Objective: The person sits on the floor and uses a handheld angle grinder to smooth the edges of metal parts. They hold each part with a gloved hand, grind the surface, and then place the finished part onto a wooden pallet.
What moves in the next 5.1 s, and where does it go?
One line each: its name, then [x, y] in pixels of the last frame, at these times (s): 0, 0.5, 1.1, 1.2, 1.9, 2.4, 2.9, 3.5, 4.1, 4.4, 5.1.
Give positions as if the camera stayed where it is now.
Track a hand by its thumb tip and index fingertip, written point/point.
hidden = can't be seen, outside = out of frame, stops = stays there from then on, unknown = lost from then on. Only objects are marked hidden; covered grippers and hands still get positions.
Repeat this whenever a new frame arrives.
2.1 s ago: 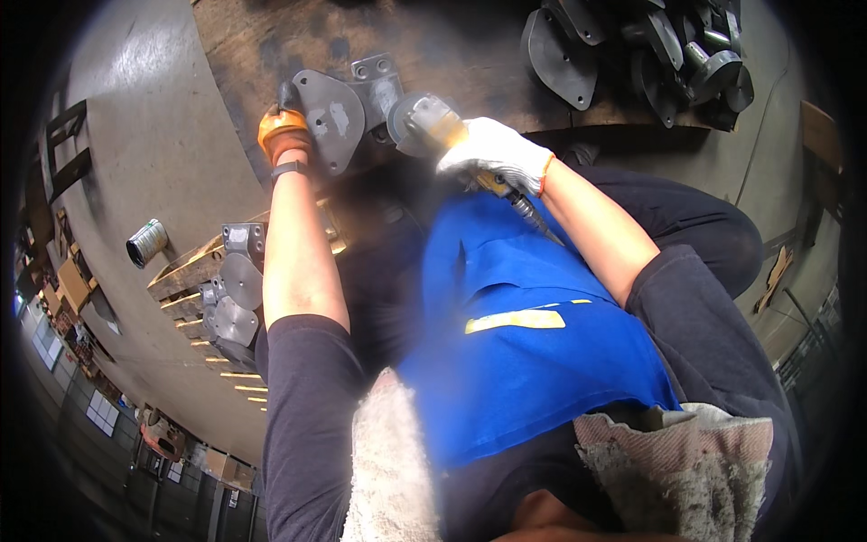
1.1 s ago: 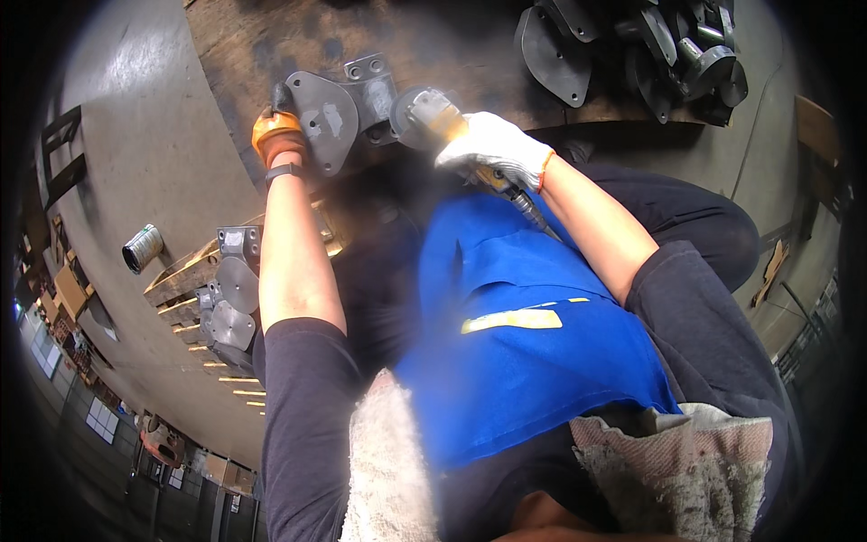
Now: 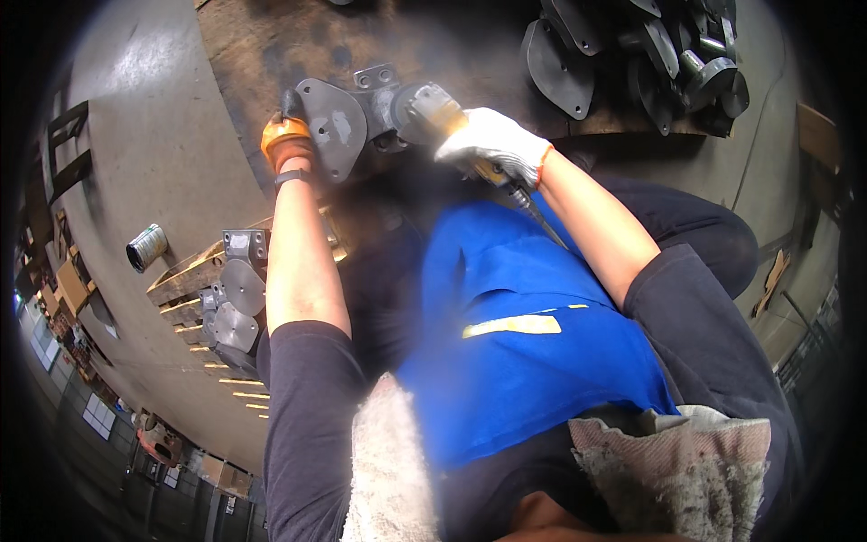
yellow angle grinder: [461, 134] [460, 137] [448, 139] [450, 140] [485, 154] [469, 148] [423, 152] [405, 155] [408, 156] [369, 136] [390, 147]
gray metal bracket with oval plate: [345, 123] [346, 123] [347, 121] [347, 121] [345, 120] [353, 108] [369, 97] [370, 99] [389, 83] stops
left hand: [292, 92]/[291, 110] [291, 88]/[292, 111] [294, 87]/[293, 108] [292, 87]/[292, 109] [289, 88]/[286, 111] [316, 118]/[308, 130] [310, 102]/[317, 118] [316, 118]/[311, 117] [336, 109]/[336, 110] [334, 101]/[338, 104] [337, 99]/[339, 105]
right hand: [440, 151]/[450, 155] [441, 156]/[451, 161] [430, 162]/[440, 162] [429, 161]/[439, 161] [466, 180]/[474, 180] [445, 173]/[462, 173] [396, 162]/[419, 175] [376, 171]/[404, 177] [385, 170]/[415, 182] [340, 148]/[372, 156] [364, 159]/[398, 166]

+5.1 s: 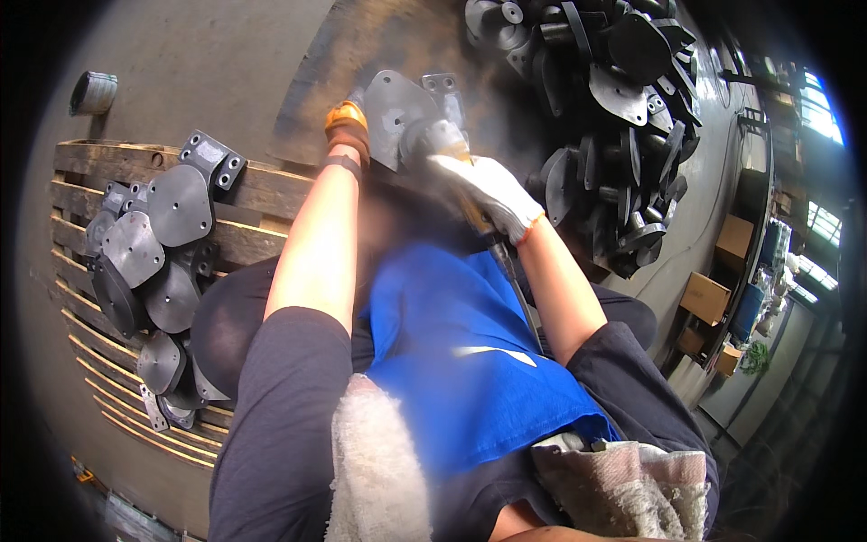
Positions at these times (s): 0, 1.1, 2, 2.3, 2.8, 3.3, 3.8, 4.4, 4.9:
yellow angle grinder: [458, 171] [472, 185] [467, 185] [458, 160] [466, 180] [458, 188] [449, 180] [435, 171] [447, 179]
left hand: [360, 103]/[352, 108] [356, 111]/[349, 108] [357, 112]/[351, 108] [354, 110]/[350, 111] [352, 109]/[349, 107] [354, 114]/[352, 102] [360, 116]/[361, 100] [360, 115]/[363, 100] [366, 124]/[365, 103]
right hand: [436, 165]/[444, 188] [450, 178]/[453, 202] [442, 174]/[447, 197] [440, 149]/[444, 178] [444, 165]/[448, 192] [439, 184]/[443, 206] [423, 172]/[433, 193] [406, 173]/[422, 192] [425, 173]/[436, 197]

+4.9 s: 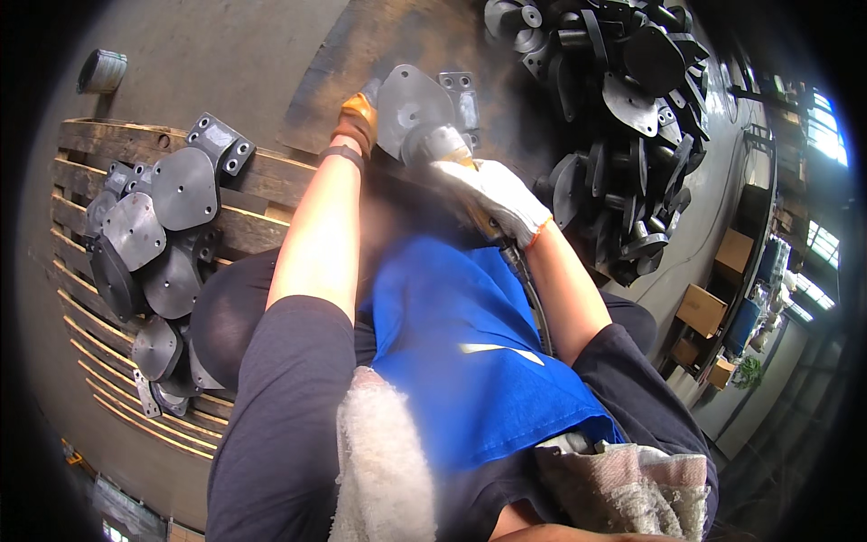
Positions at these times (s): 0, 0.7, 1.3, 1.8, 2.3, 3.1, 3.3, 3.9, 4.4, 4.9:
yellow angle grinder: [459, 176] [459, 159] [459, 162] [448, 159] [453, 163] [463, 175] [447, 163] [454, 167] [470, 177] [462, 172]
right hand: [438, 169]/[447, 194] [438, 143]/[443, 168] [436, 148]/[445, 175] [423, 157]/[436, 181] [425, 159]/[442, 185] [437, 174]/[453, 196] [424, 163]/[440, 190] [431, 168]/[445, 190] [453, 162]/[456, 194] [442, 169]/[450, 191]

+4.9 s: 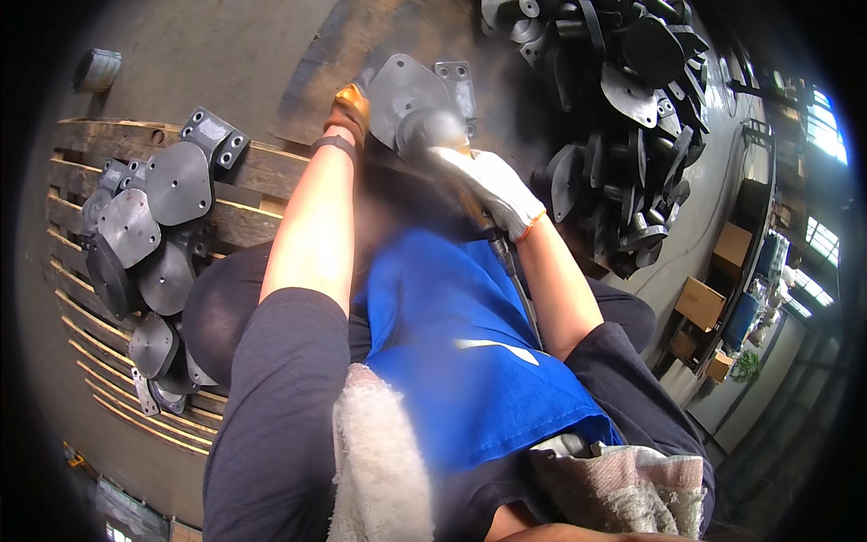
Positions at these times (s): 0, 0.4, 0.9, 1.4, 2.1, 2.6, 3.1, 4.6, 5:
yellow angle grinder: [455, 161] [465, 168] [449, 143] [456, 150] [464, 163] [477, 172] [470, 163] [649, 257] [612, 231]
gray metal bracket with oval plate: [415, 102] [415, 103] [414, 102] [411, 103] [407, 108] [413, 110] [410, 112] [442, 113] [442, 113]
left hand: [364, 105]/[371, 81] [364, 104]/[372, 83] [371, 95]/[376, 76] [370, 100]/[373, 82] [364, 86]/[368, 79] [362, 72]/[381, 77] [365, 89]/[368, 84] [378, 63]/[349, 60] [447, 45]/[408, 26]
right hand: [436, 158]/[443, 180] [446, 158]/[449, 183] [424, 143]/[432, 167] [439, 138]/[442, 168] [441, 158]/[454, 193] [459, 166]/[456, 187] [447, 150]/[454, 180] [642, 265]/[627, 244] [604, 234]/[591, 222]

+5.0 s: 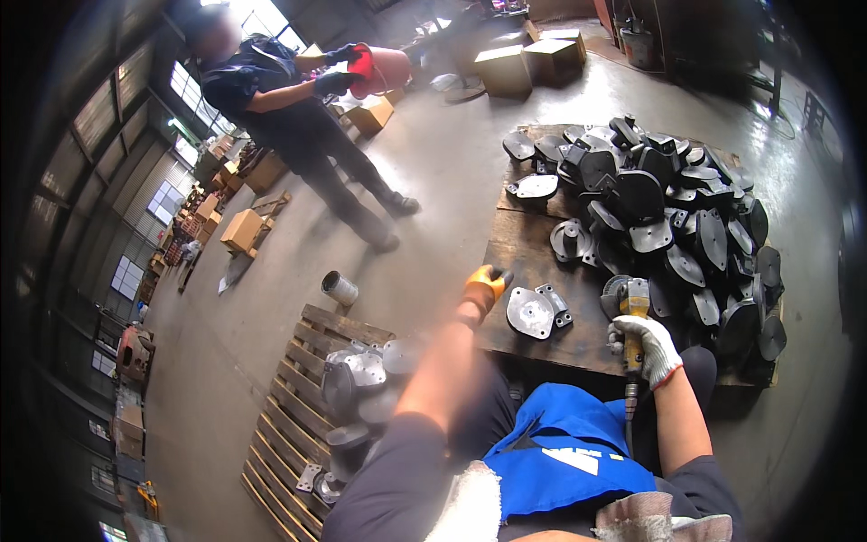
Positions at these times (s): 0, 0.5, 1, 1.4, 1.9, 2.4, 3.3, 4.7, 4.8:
yellow angle grinder: [631, 318] [619, 330] [616, 327] [618, 327] [627, 310] [643, 321] [646, 331] [651, 322] [638, 325]
left hand: [511, 272]/[497, 270] [506, 285]/[492, 282] [504, 284]/[495, 287] [505, 268]/[497, 269] [361, 147]/[348, 151] [371, 159]/[372, 159] [455, 411]/[451, 415] [473, 277]/[456, 279] [467, 298]/[453, 301]
right hand: [620, 321]/[618, 323] [605, 333]/[606, 334] [603, 335]/[606, 337] [607, 331]/[608, 334] [627, 315]/[615, 319] [635, 326]/[621, 328] [635, 331]/[624, 330] [632, 332]/[632, 333] [635, 332]/[634, 335]

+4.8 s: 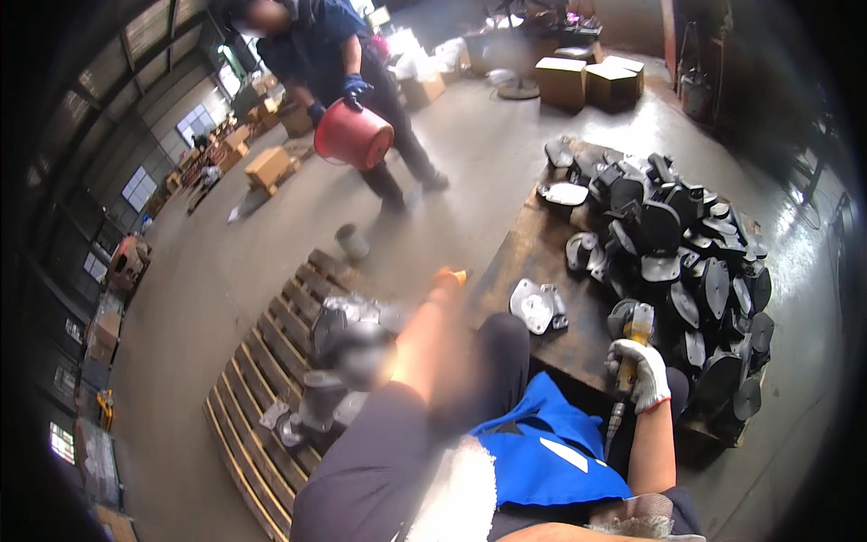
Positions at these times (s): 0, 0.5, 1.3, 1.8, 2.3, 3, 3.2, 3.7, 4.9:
yellow angle grinder: [633, 340] [636, 343] [640, 352] [640, 347] [634, 344] [626, 331] [633, 331] [630, 334] [605, 367]
gray metal bracket with oval plate: [536, 306] [536, 306] [536, 306] [538, 300] [419, 312] [310, 377] [325, 379] stops
left hand: [478, 274]/[463, 274] [400, 297]/[397, 295] [508, 309]/[503, 308] [533, 301]/[520, 307] [411, 301]/[403, 301] [276, 370]/[269, 377] [304, 373]/[296, 379] [501, 255]/[504, 247] [572, 276]/[562, 276]
right hand: [628, 346]/[626, 349] [624, 345]/[622, 344] [628, 355]/[625, 353] [629, 351]/[629, 350] [627, 344]/[623, 343] [616, 331]/[614, 333] [623, 331]/[621, 334] [619, 338]/[618, 339] [590, 365]/[595, 367]

